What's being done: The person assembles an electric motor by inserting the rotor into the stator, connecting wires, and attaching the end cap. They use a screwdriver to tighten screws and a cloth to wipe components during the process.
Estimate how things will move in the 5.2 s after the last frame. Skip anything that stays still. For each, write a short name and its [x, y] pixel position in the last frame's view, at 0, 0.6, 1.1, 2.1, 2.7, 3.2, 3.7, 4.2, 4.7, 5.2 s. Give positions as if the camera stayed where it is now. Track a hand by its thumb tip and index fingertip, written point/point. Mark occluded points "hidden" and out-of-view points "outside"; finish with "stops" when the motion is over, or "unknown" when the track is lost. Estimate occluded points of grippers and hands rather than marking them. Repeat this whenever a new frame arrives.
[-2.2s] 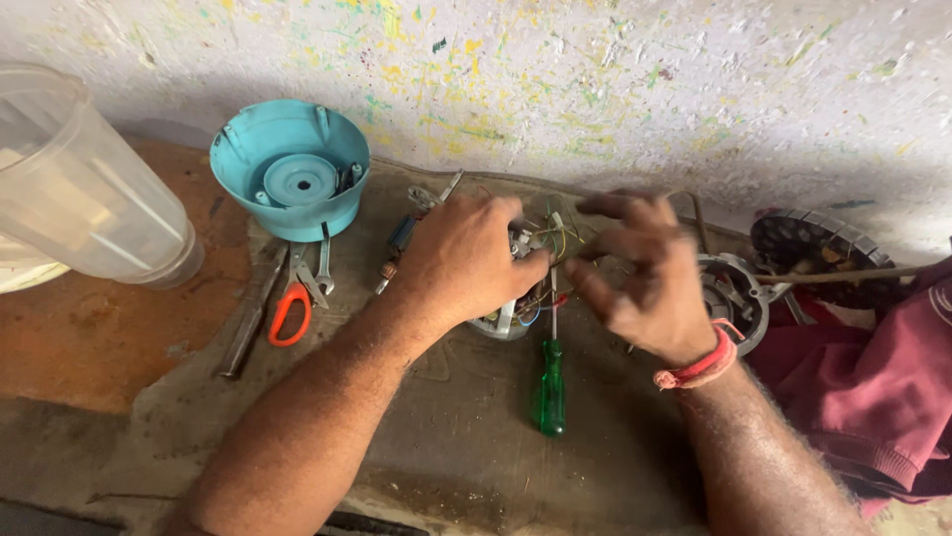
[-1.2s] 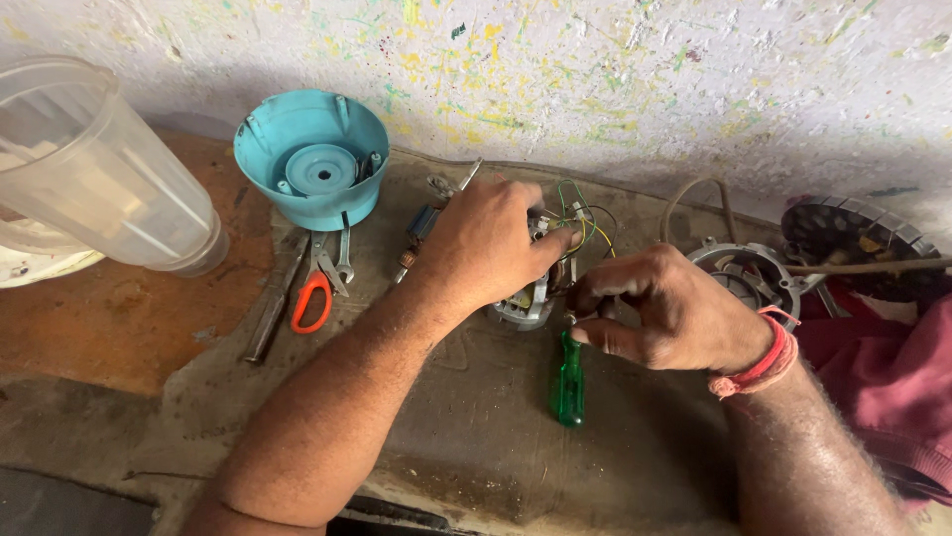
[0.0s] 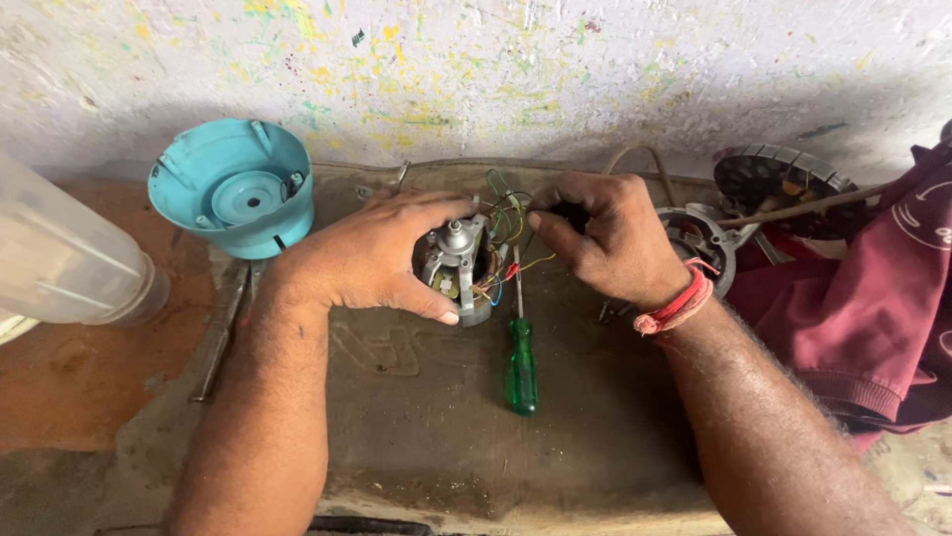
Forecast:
silver metal motor end bracket: [457, 250] [461, 246] [452, 240] [459, 239] [437, 207] [448, 221] [455, 229] [457, 241] [456, 244] [451, 248]
left hand: [447, 323]/[471, 202] [452, 318]/[478, 203] [439, 308]/[475, 204] [448, 309]/[476, 211] [422, 254]/[462, 184] [437, 275]/[472, 200] [442, 293]/[477, 209] [442, 312]/[471, 217] [441, 320]/[466, 216] [438, 321]/[463, 212]
right hand: [537, 221]/[538, 213] [530, 229]/[534, 218] [529, 235]/[526, 218] [526, 237]/[524, 219] [530, 237]/[529, 223] [528, 238]/[529, 223] [527, 239]/[529, 224] [524, 243]/[523, 227] [533, 226]/[536, 211] [522, 332]/[541, 321]

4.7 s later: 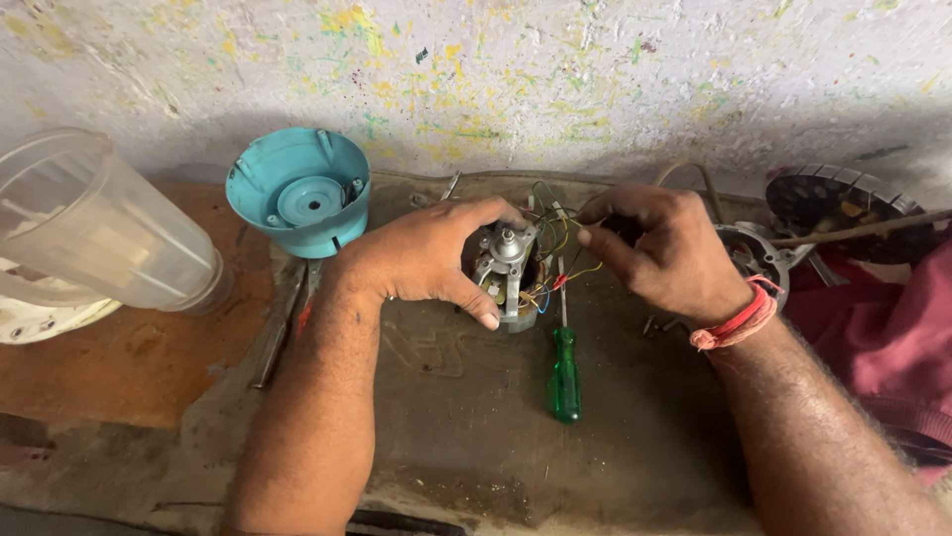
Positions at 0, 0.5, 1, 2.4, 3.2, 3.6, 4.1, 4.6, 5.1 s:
motor stator with copper coils and coloured wires: [509, 298] [506, 304] [506, 303] [526, 279] [565, 262] [580, 261] [568, 263] [562, 265] [558, 268]
silver metal motor end bracket: [507, 253] [502, 257] [504, 258] [478, 265] [502, 262] [514, 274] [513, 277] [509, 279] [504, 280]
left hand: [489, 327]/[518, 225] [487, 328]/[515, 221] [487, 328]/[520, 225] [478, 323]/[508, 207] [495, 295]/[524, 200] [507, 306]/[534, 200] [509, 314]/[533, 204] [504, 311]/[538, 214] [501, 315]/[540, 222]
right hand: [585, 238]/[589, 223] [571, 344]/[590, 335] [513, 363]/[565, 296] [512, 340]/[554, 234] [552, 312]/[595, 210] [565, 302]/[612, 206] [553, 308]/[604, 209] [554, 314]/[595, 211] [544, 322]/[600, 211]

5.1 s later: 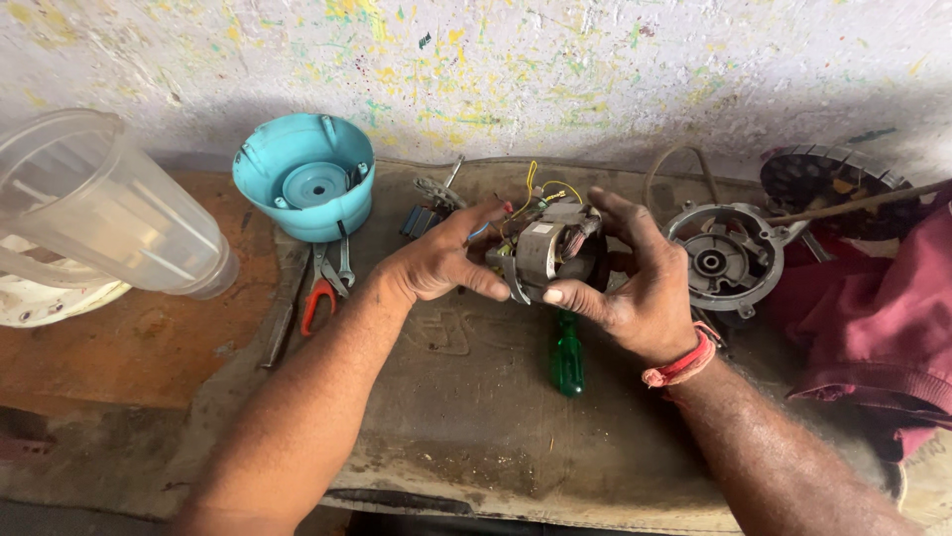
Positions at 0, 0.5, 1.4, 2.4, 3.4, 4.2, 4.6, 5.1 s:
silver metal motor end bracket: [504, 262] [508, 250] [534, 270] [519, 282] [521, 281] [520, 277] [514, 273] hidden
left hand: [502, 294]/[537, 206] [505, 281]/[535, 198] [528, 318]/[536, 225] [526, 319]/[521, 208] [525, 321]/[525, 215] [531, 315]/[528, 214] [537, 302]/[534, 198] [527, 269]/[511, 169]
right hand: [546, 297]/[596, 190] [537, 310]/[601, 179] [552, 312]/[559, 210] [551, 311]/[564, 211] [560, 317]/[558, 215] [555, 311]/[566, 210] [551, 311]/[561, 206] [548, 289]/[590, 199]

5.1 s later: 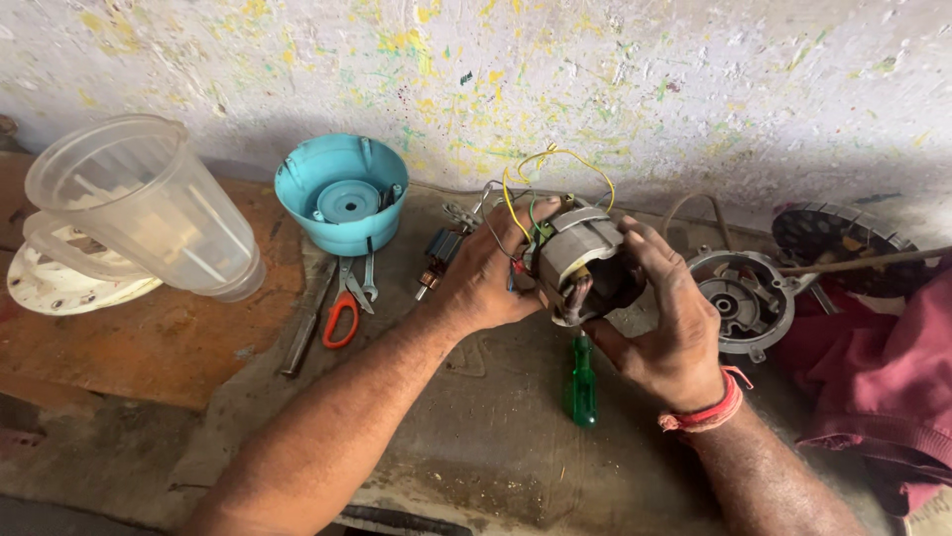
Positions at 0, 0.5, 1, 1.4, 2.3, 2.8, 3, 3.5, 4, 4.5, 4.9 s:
motor stator with copper coils and coloured wires: [588, 268] [581, 270] [582, 272] [584, 266] [588, 275] [580, 286] [579, 290] [579, 300] [569, 315] stops
left hand: [555, 295]/[553, 202] [570, 301]/[559, 201] [570, 310]/[561, 209] [562, 338]/[560, 256] [554, 336]/[552, 190] [555, 358]/[565, 232] [551, 363]/[569, 239] [551, 365]/[569, 240] [549, 375]/[563, 253] [562, 362]/[554, 256] [559, 362]/[558, 258]
right hand: [580, 316]/[630, 235] [579, 321]/[627, 235] [581, 320]/[620, 237] [587, 326]/[619, 227] [601, 336]/[610, 233] [599, 342]/[597, 241] [602, 352]/[593, 247] [599, 360]/[591, 264] [593, 375]/[582, 286] [581, 380]/[582, 262] [576, 374]/[583, 270]

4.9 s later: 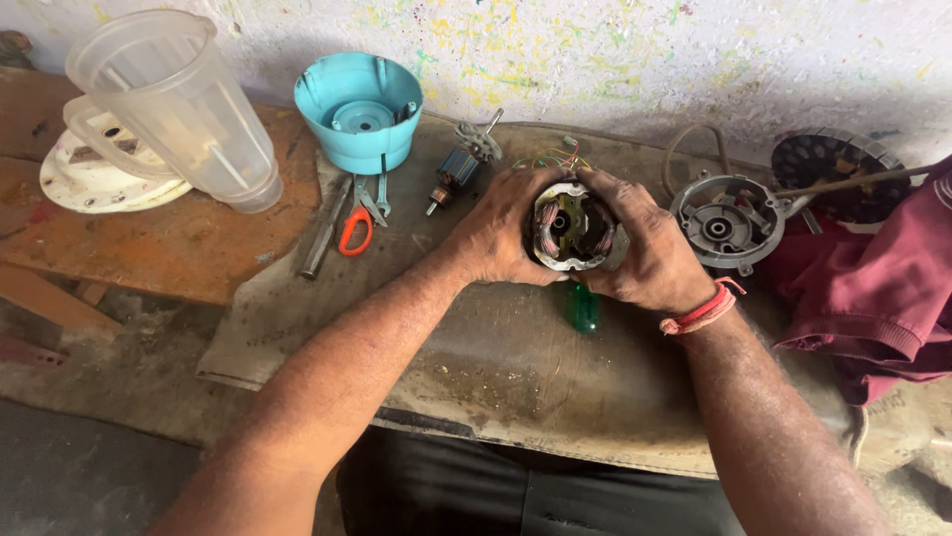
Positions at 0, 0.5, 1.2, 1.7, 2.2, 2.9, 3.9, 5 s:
motor stator with copper coils and coloured wires: [573, 226] [571, 225] [575, 230] [575, 229] [573, 228] [539, 251] [546, 234] [542, 241]
silver metal motor end bracket: [561, 223] [559, 223] [563, 226] [562, 225] hidden hidden [496, 263] [490, 247]
left hand: [560, 276]/[565, 170] [559, 277]/[564, 170] [564, 282]/[569, 173] [562, 292]/[570, 172] [563, 271]/[562, 169] [508, 302]/[530, 192] [525, 286]/[518, 195] [457, 170]/[439, 159]
right hand: [577, 280]/[589, 174] [588, 290]/[612, 164] [584, 283]/[602, 180] [583, 284]/[604, 181] [580, 281]/[602, 180] [537, 316]/[565, 211] [655, 242]/[648, 216] [663, 222]/[662, 214]

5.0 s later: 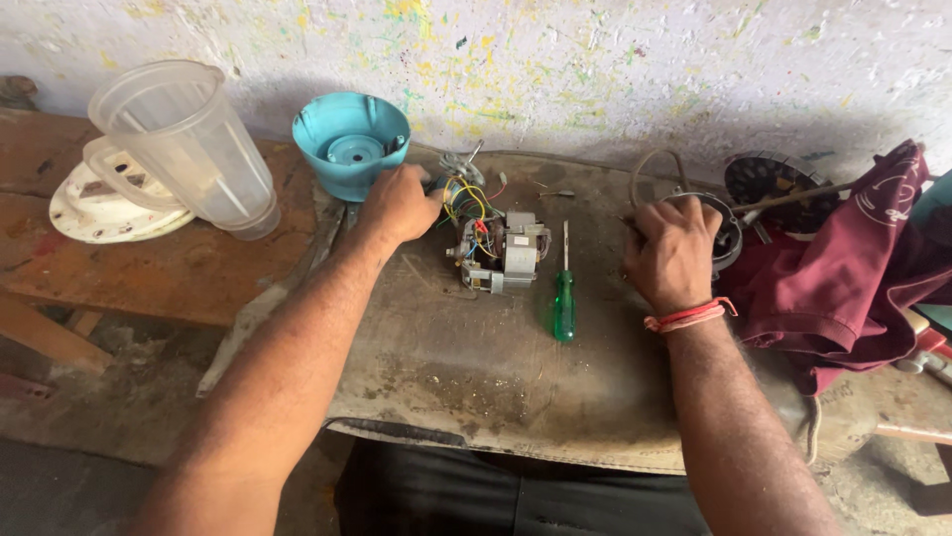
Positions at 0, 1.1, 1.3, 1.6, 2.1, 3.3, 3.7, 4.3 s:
motor rotor with shaft and fan: [448, 191] [465, 124] [524, 165] [570, 212] [603, 204] [603, 184] stops
left hand: [445, 194]/[428, 185] [486, 116]/[441, 98] [536, 143]/[521, 160] [587, 180]/[578, 199] [623, 148]/[606, 200] [616, 216]/[597, 184] [618, 223]/[595, 184] [617, 225]/[591, 187]
right hand: [630, 235]/[629, 228] [606, 255]/[610, 254] [617, 243]/[612, 229] [622, 228]/[629, 169] [605, 235]/[611, 180] [643, 144]/[645, 132] [642, 153]/[644, 143] [639, 157]/[636, 147]

